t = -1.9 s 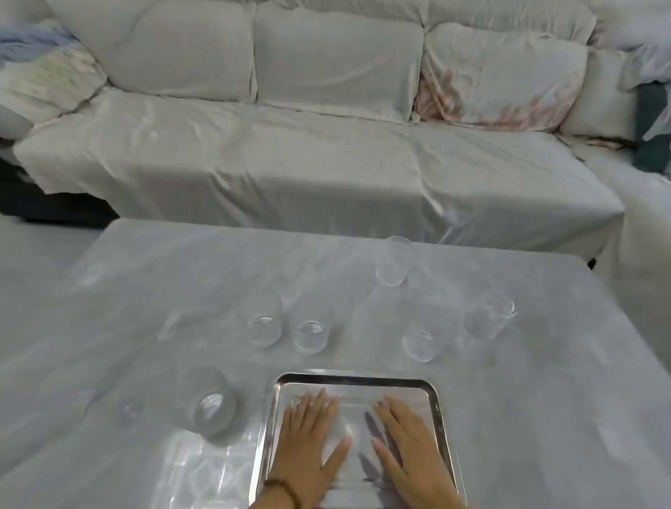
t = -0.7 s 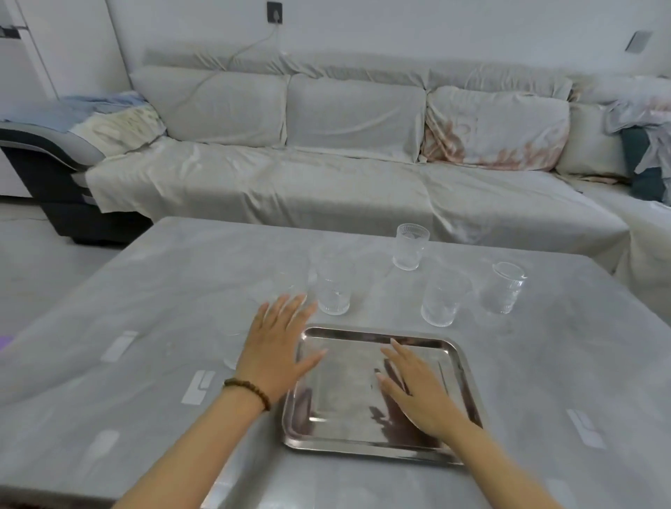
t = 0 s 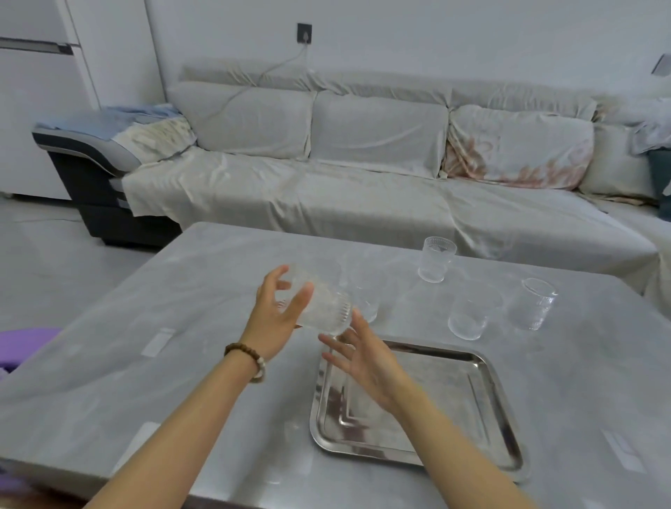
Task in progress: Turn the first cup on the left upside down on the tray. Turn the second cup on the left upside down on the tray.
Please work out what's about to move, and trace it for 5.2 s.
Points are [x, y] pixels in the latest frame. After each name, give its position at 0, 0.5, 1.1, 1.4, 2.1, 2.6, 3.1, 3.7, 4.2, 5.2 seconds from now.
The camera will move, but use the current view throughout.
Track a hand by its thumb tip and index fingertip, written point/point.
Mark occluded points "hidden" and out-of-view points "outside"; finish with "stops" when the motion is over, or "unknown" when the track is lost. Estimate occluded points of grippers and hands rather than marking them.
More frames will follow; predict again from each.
clear ribbed glass cup: [315, 305] [382, 322] [360, 347] stops
clear ribbed glass cup: [320, 289] [320, 289] [320, 289] [320, 289] [320, 289] [320, 282] [372, 224] [451, 293] [420, 360] [408, 356]
left hand: [314, 285]/[293, 263] [319, 346]/[314, 331] [322, 356]/[325, 335] [323, 356]/[326, 337] [334, 273]/[306, 247] [334, 268]/[315, 249] [356, 195]/[350, 195] [390, 315]/[378, 294] [385, 329]/[375, 306] [385, 329]/[366, 307]
right hand: [347, 311]/[331, 309] [380, 326]/[404, 295] [348, 355]/[365, 308] [348, 354]/[365, 307] [353, 273]/[366, 252] [352, 275]/[360, 257] [396, 224]/[386, 213] [466, 309]/[472, 268] [414, 361]/[412, 319] [399, 346]/[406, 315]

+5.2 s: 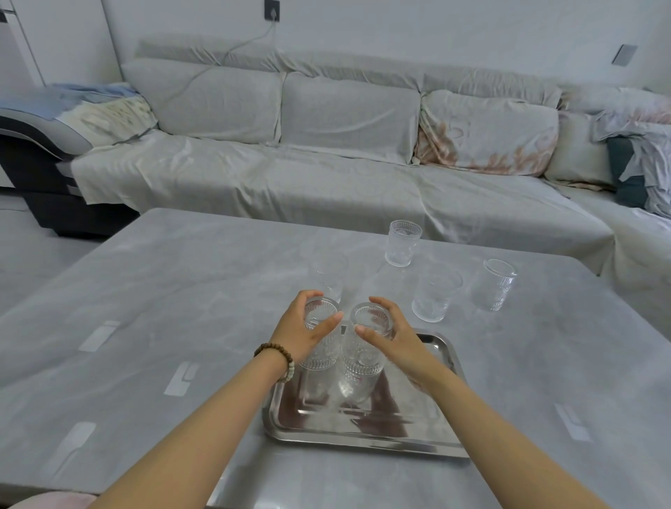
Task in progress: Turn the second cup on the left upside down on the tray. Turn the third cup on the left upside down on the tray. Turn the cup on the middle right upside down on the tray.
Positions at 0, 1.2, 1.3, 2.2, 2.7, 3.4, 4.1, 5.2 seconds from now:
clear ribbed glass cup: [327, 277] [328, 279] [328, 279] [405, 238] [441, 306] [422, 345] stops
left hand: [342, 312]/[324, 292] [345, 270]/[328, 245] [345, 273]/[328, 245] [391, 219]/[379, 219] [395, 339]/[378, 296] [392, 348]/[377, 303] [391, 348]/[377, 302] [454, 279]/[427, 248]
right hand: [354, 330]/[365, 298] [352, 269]/[347, 275] [352, 268]/[346, 275] [434, 234]/[413, 237] [461, 293]/[466, 278] [410, 340]/[422, 301] [405, 340]/[412, 300] [484, 277]/[467, 281]

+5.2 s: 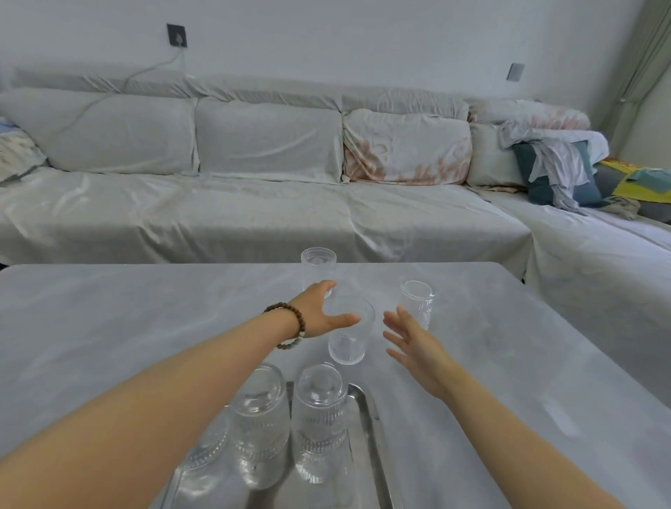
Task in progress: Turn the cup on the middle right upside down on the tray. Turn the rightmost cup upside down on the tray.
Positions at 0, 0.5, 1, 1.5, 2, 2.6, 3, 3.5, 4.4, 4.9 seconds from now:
clear ribbed glass cup: [349, 332] [352, 330] [365, 282] [254, 341] [163, 506] outside outside stops
left hand: [360, 317]/[334, 281] [376, 328]/[355, 293] [361, 255]/[339, 248] [222, 373]/[229, 324] [109, 499]/[151, 460] [113, 504]/[155, 461] [128, 476]/[160, 438] [119, 451]/[142, 442] [315, 266]/[291, 248] [329, 261]/[307, 247]
right hand: [394, 308]/[382, 313] [388, 319]/[367, 321] [404, 280]/[372, 285] [292, 333]/[297, 292] outside/[182, 415] outside/[161, 442] [145, 491]/[171, 468] [169, 469]/[197, 440] [339, 269]/[342, 274] [339, 269]/[335, 277]

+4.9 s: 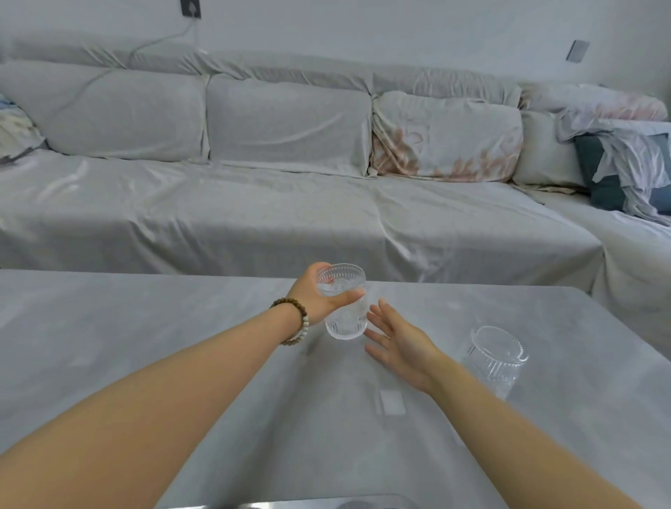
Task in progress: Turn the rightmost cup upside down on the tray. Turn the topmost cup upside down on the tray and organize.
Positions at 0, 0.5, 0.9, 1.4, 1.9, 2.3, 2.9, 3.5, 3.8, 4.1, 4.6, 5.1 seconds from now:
clear ribbed glass cup: [344, 301] [313, 274] outside hidden outside outside outside outside stops
clear ribbed glass cup: [492, 362] [492, 362] [492, 362] [492, 362] [492, 362] [492, 362] [492, 362] [492, 362] [492, 362] [483, 365] [492, 371] outside
left hand: [363, 290]/[331, 264] [274, 233]/[281, 234] unknown
right hand: [377, 300]/[368, 306] [370, 275]/[331, 271] unknown

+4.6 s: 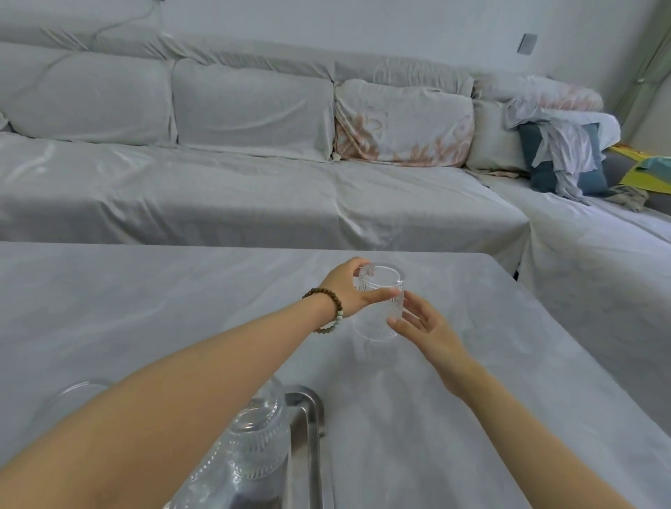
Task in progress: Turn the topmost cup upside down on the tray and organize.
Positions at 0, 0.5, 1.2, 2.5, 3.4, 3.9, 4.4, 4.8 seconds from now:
clear ribbed glass cup: [379, 302] [323, 366] outside outside outside outside outside outside
left hand: [400, 291]/[377, 269] [355, 373]/[334, 298] [174, 483]/[190, 399] outside outside/[28, 426] outside/[161, 450] outside/[166, 438] outside
right hand: [387, 317]/[396, 289] [302, 409]/[334, 327] outside/[262, 482] outside/[268, 415] outside/[281, 411] outside/[175, 476] outside/[183, 462] outside/[282, 415]

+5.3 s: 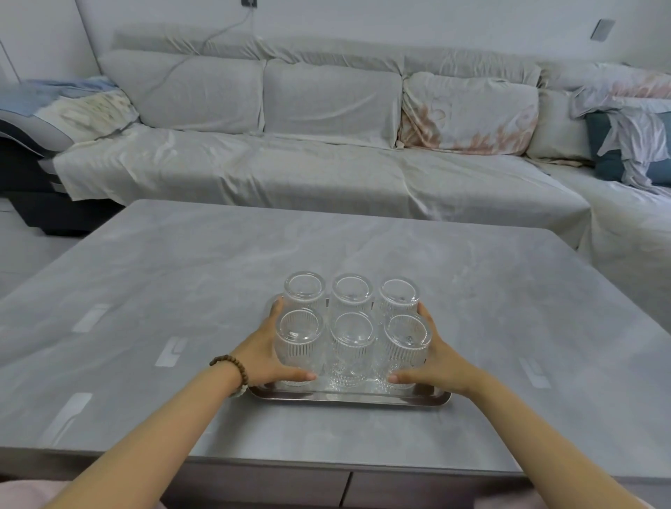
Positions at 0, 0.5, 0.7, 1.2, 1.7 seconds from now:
rectangular steel tray: [351, 352] [349, 350] [349, 351] [346, 345] [343, 340]
left hand: [317, 377]/[288, 295] [316, 407]/[279, 298] [313, 408]/[283, 302] [309, 399]/[289, 305] [310, 369]/[284, 300]
right hand: [387, 382]/[413, 302] [386, 405]/[414, 311] [385, 412]/[410, 318] [380, 407]/[405, 319] [377, 370]/[412, 297]

